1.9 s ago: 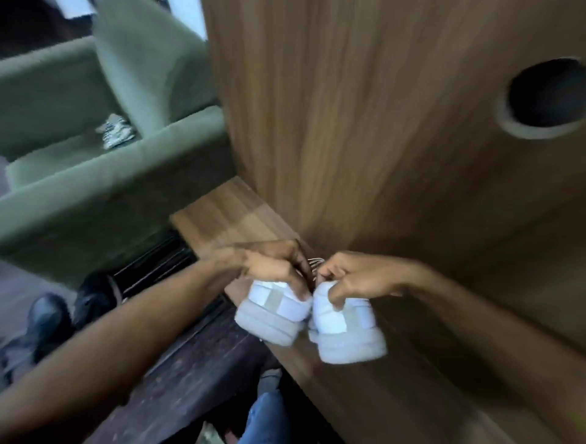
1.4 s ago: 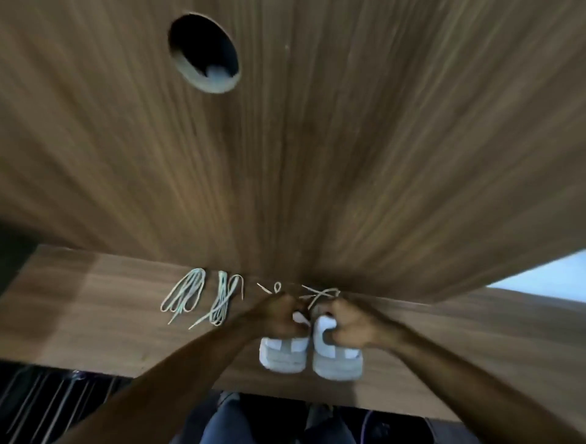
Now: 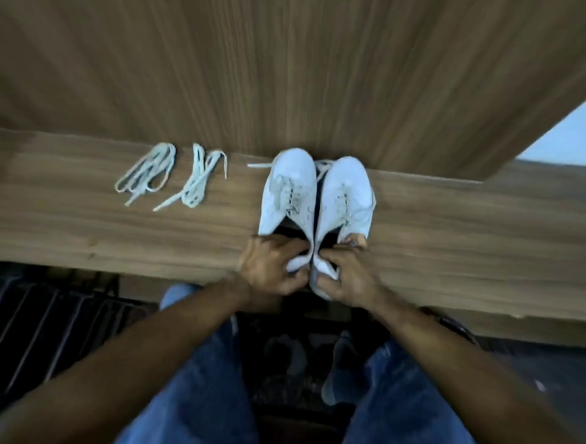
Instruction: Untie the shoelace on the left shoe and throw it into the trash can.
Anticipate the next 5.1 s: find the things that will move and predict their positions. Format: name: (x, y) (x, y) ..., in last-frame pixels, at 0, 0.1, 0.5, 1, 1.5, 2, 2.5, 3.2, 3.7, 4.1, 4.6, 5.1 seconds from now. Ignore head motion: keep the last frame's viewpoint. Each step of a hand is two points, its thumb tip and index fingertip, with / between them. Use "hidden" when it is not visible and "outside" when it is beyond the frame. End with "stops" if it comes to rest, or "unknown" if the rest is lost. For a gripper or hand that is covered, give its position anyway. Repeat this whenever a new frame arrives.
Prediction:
white sneaker: (288, 209) (286, 210) (287, 219) (286, 217) (285, 217) (281, 226) (286, 243) stops
white sneaker: (344, 218) (345, 223) (346, 229) (345, 229) (359, 230) (372, 241) stops
white shoelace threaded in a sneaker: (287, 196) (284, 198) (287, 201) (286, 199) (285, 199) (282, 205) (288, 222) (285, 215) (330, 180) (285, 220) (245, 190) (283, 226)
left hand: (305, 265)/(305, 255) (304, 268)/(302, 261) (304, 262)/(309, 251) (304, 264)/(309, 251) (304, 267)/(311, 246) (302, 274)/(303, 260) (284, 234)/(277, 214) (273, 229)/(266, 223) (270, 232)/(276, 208) (274, 227)/(267, 234) (189, 56)/(202, 75) (288, 234)/(284, 217)
right hand: (316, 272)/(329, 275) (315, 276)/(330, 278) (319, 272)/(333, 279) (316, 272)/(333, 280) (342, 276)/(364, 280) (340, 225)/(358, 234) (294, 240)/(297, 223) (288, 217)/(290, 218) (385, 81)/(386, 65) (303, 237)/(314, 216) (300, 246)/(308, 238) (308, 252)/(313, 230)

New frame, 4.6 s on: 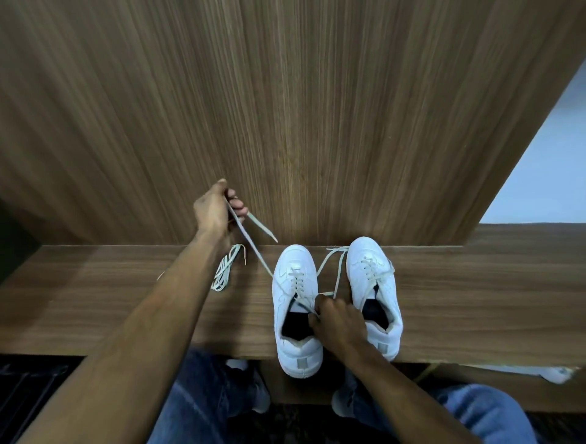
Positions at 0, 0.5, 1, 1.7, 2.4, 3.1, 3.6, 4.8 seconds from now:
white shoelace threaded in a sneaker: (266, 266) (296, 295) (296, 291) (296, 289) (289, 287) (277, 282) (296, 289) (297, 287)
left hand: (227, 184)/(235, 194) (301, 301)/(296, 287) (281, 301)/(289, 284) (277, 293)/(280, 282) (265, 273)/(263, 271) (238, 250)/(239, 252) (297, 286)/(296, 288) (283, 299)/(280, 306)
right hand: (313, 311)/(318, 303) (320, 316)/(322, 296) (319, 294)/(319, 298) (317, 295)/(320, 300) (317, 296)/(319, 303) (316, 298)/(319, 305) (316, 298)/(318, 304) (309, 282)/(307, 286)

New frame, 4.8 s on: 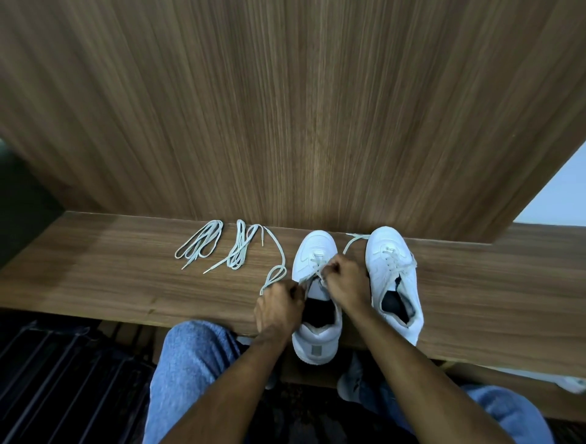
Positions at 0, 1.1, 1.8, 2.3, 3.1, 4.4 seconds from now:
white shoelace threaded in a sneaker: (315, 272) (309, 278) (312, 276) (332, 260) (316, 276) (319, 281)
left hand: (300, 283)/(297, 290) (305, 283)/(298, 293) (306, 283)/(299, 291) (304, 284)/(299, 291) (298, 287)/(297, 296) (318, 276)/(315, 275)
right hand: (328, 269)/(326, 273) (311, 284)/(315, 276) (312, 292)/(316, 285) (364, 239)/(357, 236) (340, 287)/(338, 265) (337, 288)/(335, 281)

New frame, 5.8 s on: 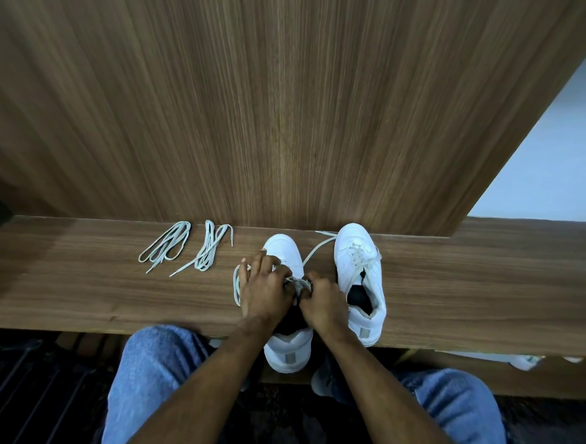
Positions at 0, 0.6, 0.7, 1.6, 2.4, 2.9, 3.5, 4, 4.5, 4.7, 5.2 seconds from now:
white shoelace threaded in a sneaker: (287, 279) (263, 279) (273, 281) (274, 277) (291, 269) (275, 278) (275, 278) (293, 266) (277, 272) (280, 274) (279, 277)
left hand: (289, 283)/(288, 273) (239, 227)/(234, 225) (257, 247)/(245, 235) (272, 284)/(264, 294) stops
right hand: (305, 288)/(303, 283) (306, 287)/(304, 278) (306, 287)/(304, 278) (288, 273)/(288, 271) (316, 244)/(311, 245) (283, 278)/(279, 280) (281, 296)/(282, 285) (330, 232)/(326, 235) (282, 294)/(282, 286) (293, 264)/(290, 267) (290, 288)/(290, 283)

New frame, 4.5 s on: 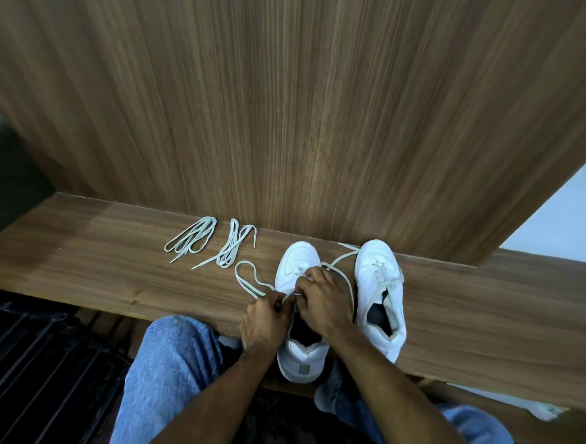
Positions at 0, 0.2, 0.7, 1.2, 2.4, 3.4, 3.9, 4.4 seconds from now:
left hand: (294, 292)/(284, 301) (290, 292)/(282, 299) (290, 294)/(283, 300) (285, 292)/(295, 272) (277, 261)/(279, 259) (307, 284)/(305, 268) (281, 229)/(284, 230) (302, 277)/(303, 278)
right hand: (301, 302)/(301, 294) (316, 273)/(314, 276) (310, 297)/(310, 292) (325, 294)/(320, 296) (324, 296)/(321, 298) stops

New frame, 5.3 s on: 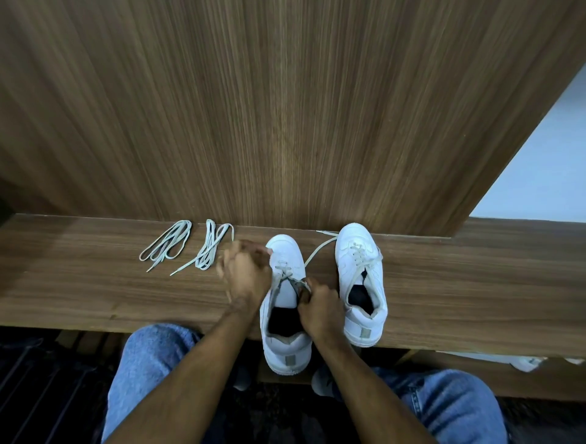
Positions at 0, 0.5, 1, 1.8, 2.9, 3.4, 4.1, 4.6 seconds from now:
white sneaker: (361, 284) (361, 282) (370, 283) (376, 283) stops
white shoelace threaded in a sneaker: (282, 273) (282, 274) (282, 274) (274, 277) (294, 265) (275, 277) (276, 279) (300, 252)
left hand: (263, 255)/(270, 253) (278, 286)/(270, 285) (275, 285)/(267, 288) (269, 283)/(260, 294) stops
right hand: (306, 287)/(302, 285) (293, 296)/(317, 301) (336, 306)/(353, 307) (281, 278)/(280, 270) (323, 240)/(319, 243) (283, 276)/(282, 267) (281, 288)/(283, 271) (330, 217)/(330, 223)

